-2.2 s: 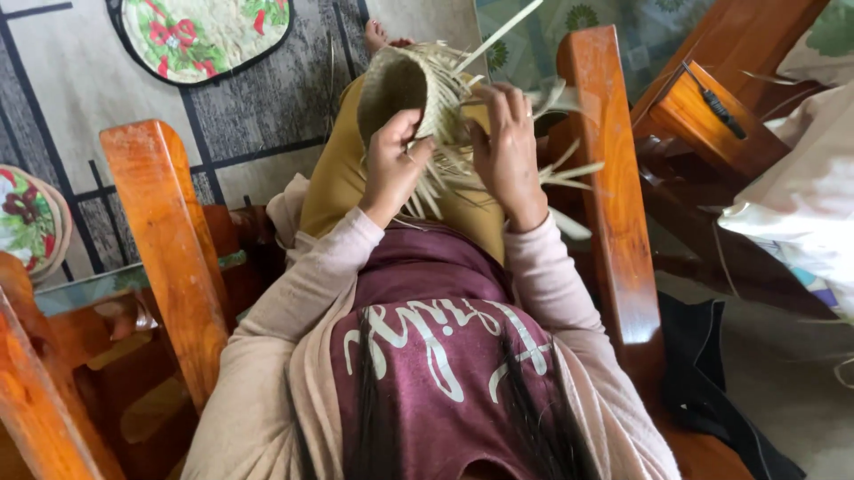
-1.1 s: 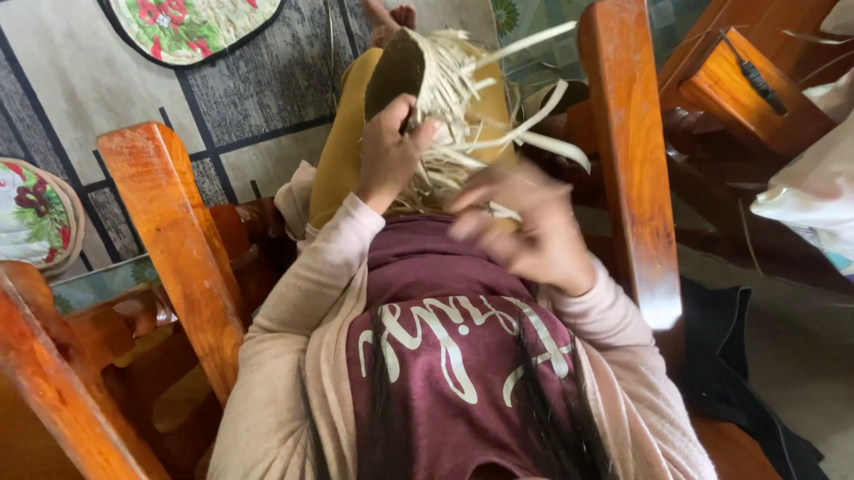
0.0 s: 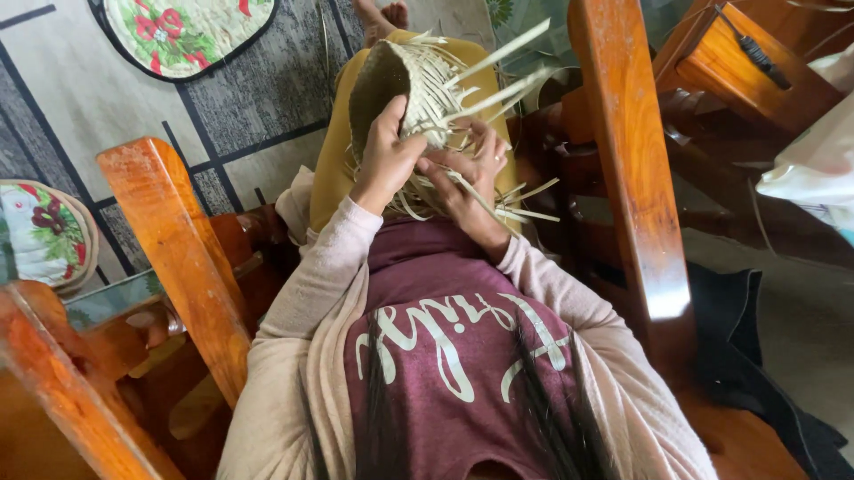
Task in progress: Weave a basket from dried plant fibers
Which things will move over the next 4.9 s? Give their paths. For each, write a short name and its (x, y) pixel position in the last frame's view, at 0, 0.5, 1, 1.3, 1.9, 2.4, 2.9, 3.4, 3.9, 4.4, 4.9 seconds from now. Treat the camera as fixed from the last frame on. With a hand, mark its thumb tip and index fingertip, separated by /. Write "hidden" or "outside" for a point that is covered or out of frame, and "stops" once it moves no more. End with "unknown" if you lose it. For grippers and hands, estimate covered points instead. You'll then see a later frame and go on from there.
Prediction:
partly woven straw basket: (408, 101) (433, 82) (419, 86) (421, 86) (418, 78) (409, 69) (392, 85) (390, 91) (393, 96) (399, 97) (404, 103)
left hand: (422, 140)/(432, 111) (432, 106)/(415, 71) (405, 62)/(370, 24) (410, 80)/(394, 21) (400, 25)/(364, 1) outside/(363, 15) (398, 132)/(372, 78) (398, 130)/(397, 135) (397, 146)/(391, 156) (415, 137)/(402, 148) (407, 147)/(396, 159)
right hand: (419, 161)/(426, 158) (418, 165)/(418, 165) (406, 174)/(408, 165) (411, 170)/(409, 156) (411, 167)/(414, 164) (415, 127)/(414, 121) (413, 134)/(410, 124) (401, 130)/(410, 122) (409, 131)/(419, 129) (439, 128)/(459, 121) (423, 139)/(438, 141)

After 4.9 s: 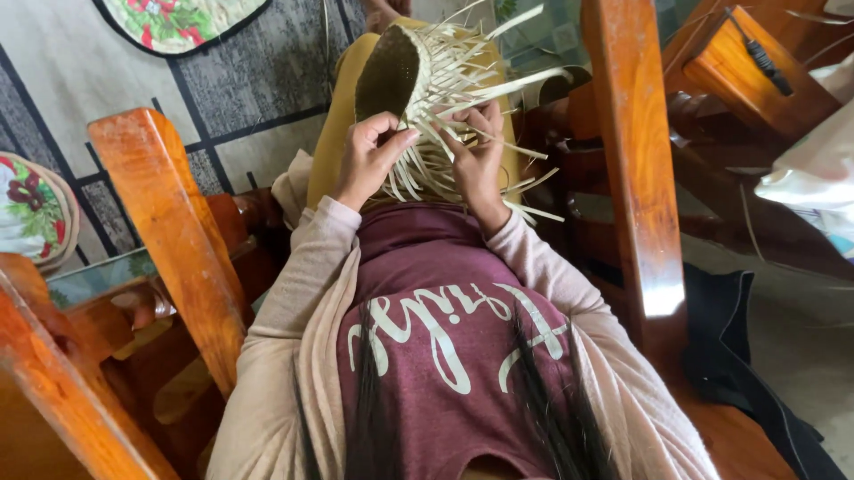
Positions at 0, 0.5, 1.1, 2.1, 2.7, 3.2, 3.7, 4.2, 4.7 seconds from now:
partly woven straw basket: (416, 85) (405, 86) (413, 88) (409, 96) (413, 94) (413, 96) (406, 102) stops
left hand: (416, 131)/(405, 143) (424, 140)/(388, 152) (420, 135)/(391, 155) (413, 135)/(386, 156) (416, 142)/(391, 163) (409, 132)/(396, 158) (406, 131)/(393, 160) (425, 145)/(400, 165) (418, 139)/(393, 165)
right hand: (434, 124)/(449, 126) (424, 123)/(439, 128) (428, 127)/(437, 118) (421, 133)/(443, 100) (425, 134)/(444, 118) (428, 133)/(447, 111) (426, 137)/(455, 104) (430, 134)/(446, 106) (436, 134)/(457, 112)

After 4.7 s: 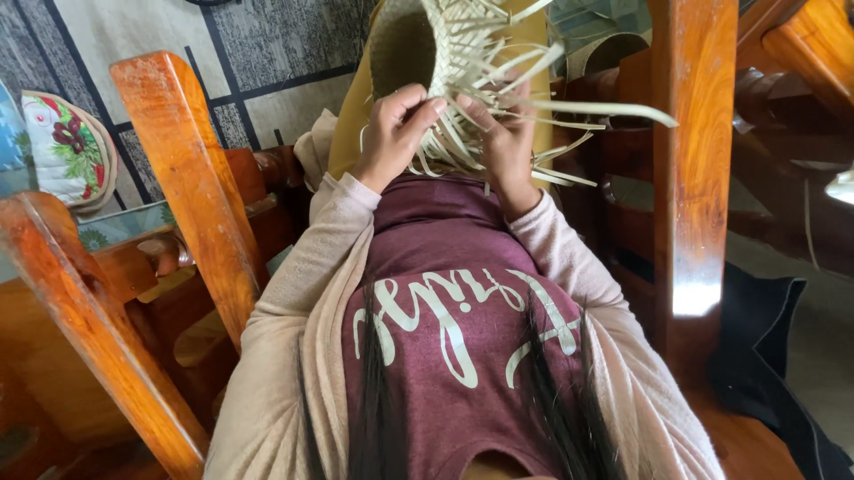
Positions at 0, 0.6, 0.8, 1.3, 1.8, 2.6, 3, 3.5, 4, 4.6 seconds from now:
partly woven straw basket: (434, 59) (438, 58) (434, 58) (437, 58) (446, 61) (443, 58) (441, 60) (444, 58) (450, 50) (455, 49)
left hand: (443, 102)/(414, 130) (445, 103)/(424, 131) (441, 100)/(415, 126) (439, 98)/(447, 111) (461, 108)/(433, 127) (455, 113)/(429, 133) (457, 111)/(420, 128) (446, 101)/(438, 130) (456, 98)/(445, 118) (456, 100)/(439, 129)
right hand: (463, 98)/(489, 75) (466, 111)/(469, 90) (459, 103)/(466, 105) (470, 110)/(463, 98) (473, 99)/(487, 94) (469, 91)/(506, 80) (472, 98)/(488, 85) (466, 98)/(484, 90) (464, 97)/(470, 87) (466, 94)/(518, 76)

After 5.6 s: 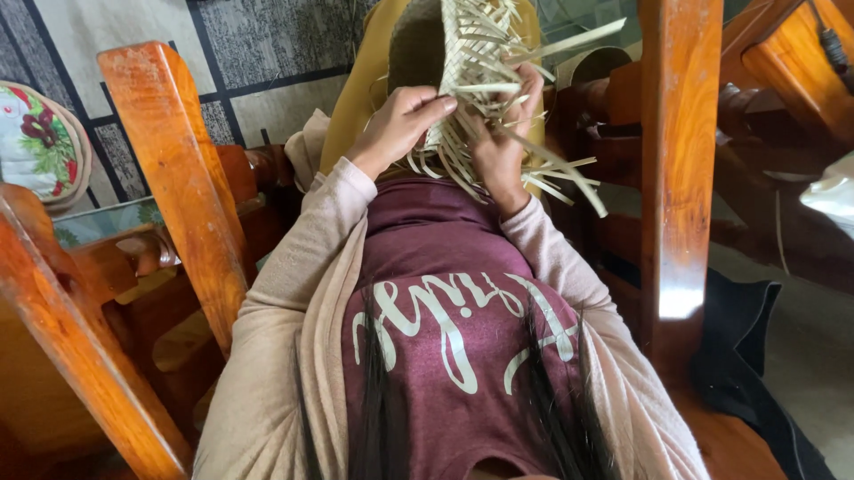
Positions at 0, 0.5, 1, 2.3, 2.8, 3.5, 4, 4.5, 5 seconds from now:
partly woven straw basket: (448, 61) (443, 66) (444, 64) (438, 73) (435, 73) (427, 81) stops
left hand: (454, 108)/(446, 124) (459, 111)/(427, 135) (454, 113)/(438, 138) (461, 119)/(447, 136) (452, 122)/(415, 138) (437, 106)/(405, 141) (431, 115)/(403, 143) (444, 131)/(414, 147) (441, 132)/(439, 143)
right hand: (469, 114)/(512, 65) (470, 103)/(496, 83) (471, 112)/(483, 105) (469, 106)/(486, 92) (469, 108)/(484, 92) (438, 131)/(465, 92) (433, 129)/(471, 87) (441, 118)/(474, 86) (451, 115)/(452, 100)

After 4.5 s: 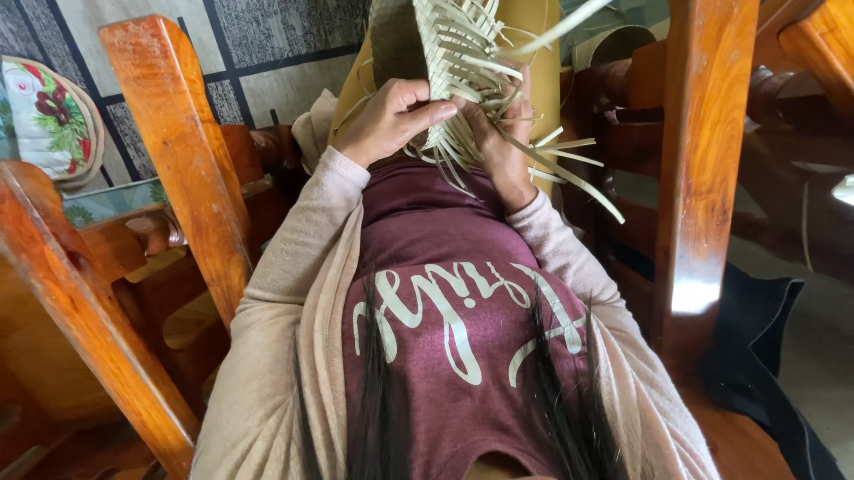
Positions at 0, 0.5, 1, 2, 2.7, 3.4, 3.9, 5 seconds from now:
partly woven straw basket: (435, 61) (439, 57) (444, 51) (449, 50) (447, 49) (445, 53) (447, 51) (481, 30)
left hand: (456, 110)/(425, 126) (454, 111)/(451, 124) (451, 91)/(422, 119) (459, 88)/(425, 114) (454, 83)/(425, 111) (486, 98)/(459, 123) (475, 101)/(441, 123) (521, 80)/(514, 37)
right hand: (454, 96)/(490, 61) (464, 93)/(465, 76) (471, 90)/(502, 59) (475, 94)/(502, 65) (463, 96)/(501, 66) (481, 82)/(496, 64) (495, 83)/(512, 64) (520, 69)/(602, 19)

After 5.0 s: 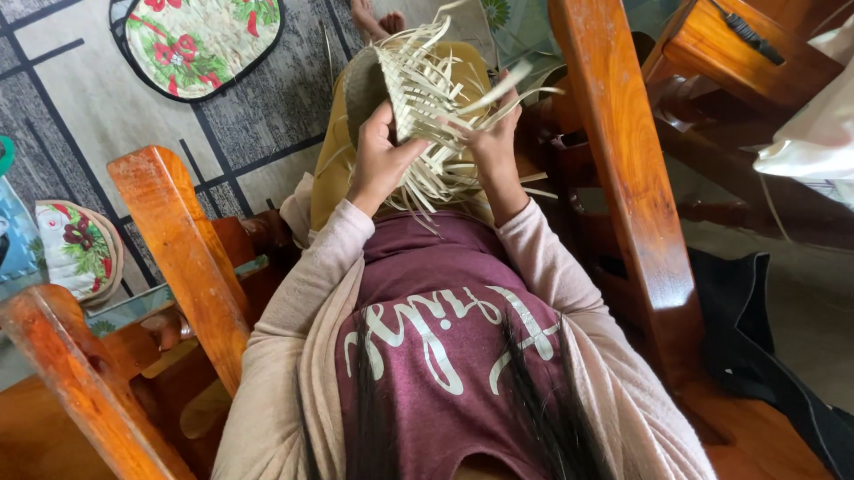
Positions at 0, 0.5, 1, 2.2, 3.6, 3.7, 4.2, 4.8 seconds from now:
partly woven straw basket: (403, 101) (392, 97) (405, 92) (400, 118) (416, 116) (418, 114) (409, 93) (402, 90)
left hand: (440, 133)/(425, 102) (404, 116)/(400, 105) (418, 116)/(415, 110) (412, 134)/(385, 87) (407, 66)/(404, 57) (396, 49)/(402, 74) (439, 148)/(394, 69) (418, 121)/(414, 110)
right hand: (448, 123)/(505, 72) (610, 130)/(615, 118) (432, 138)/(427, 113) (428, 140)/(434, 139) (429, 151)/(425, 150) (439, 136)/(441, 127) (442, 106)/(446, 98) (436, 110)/(464, 98)

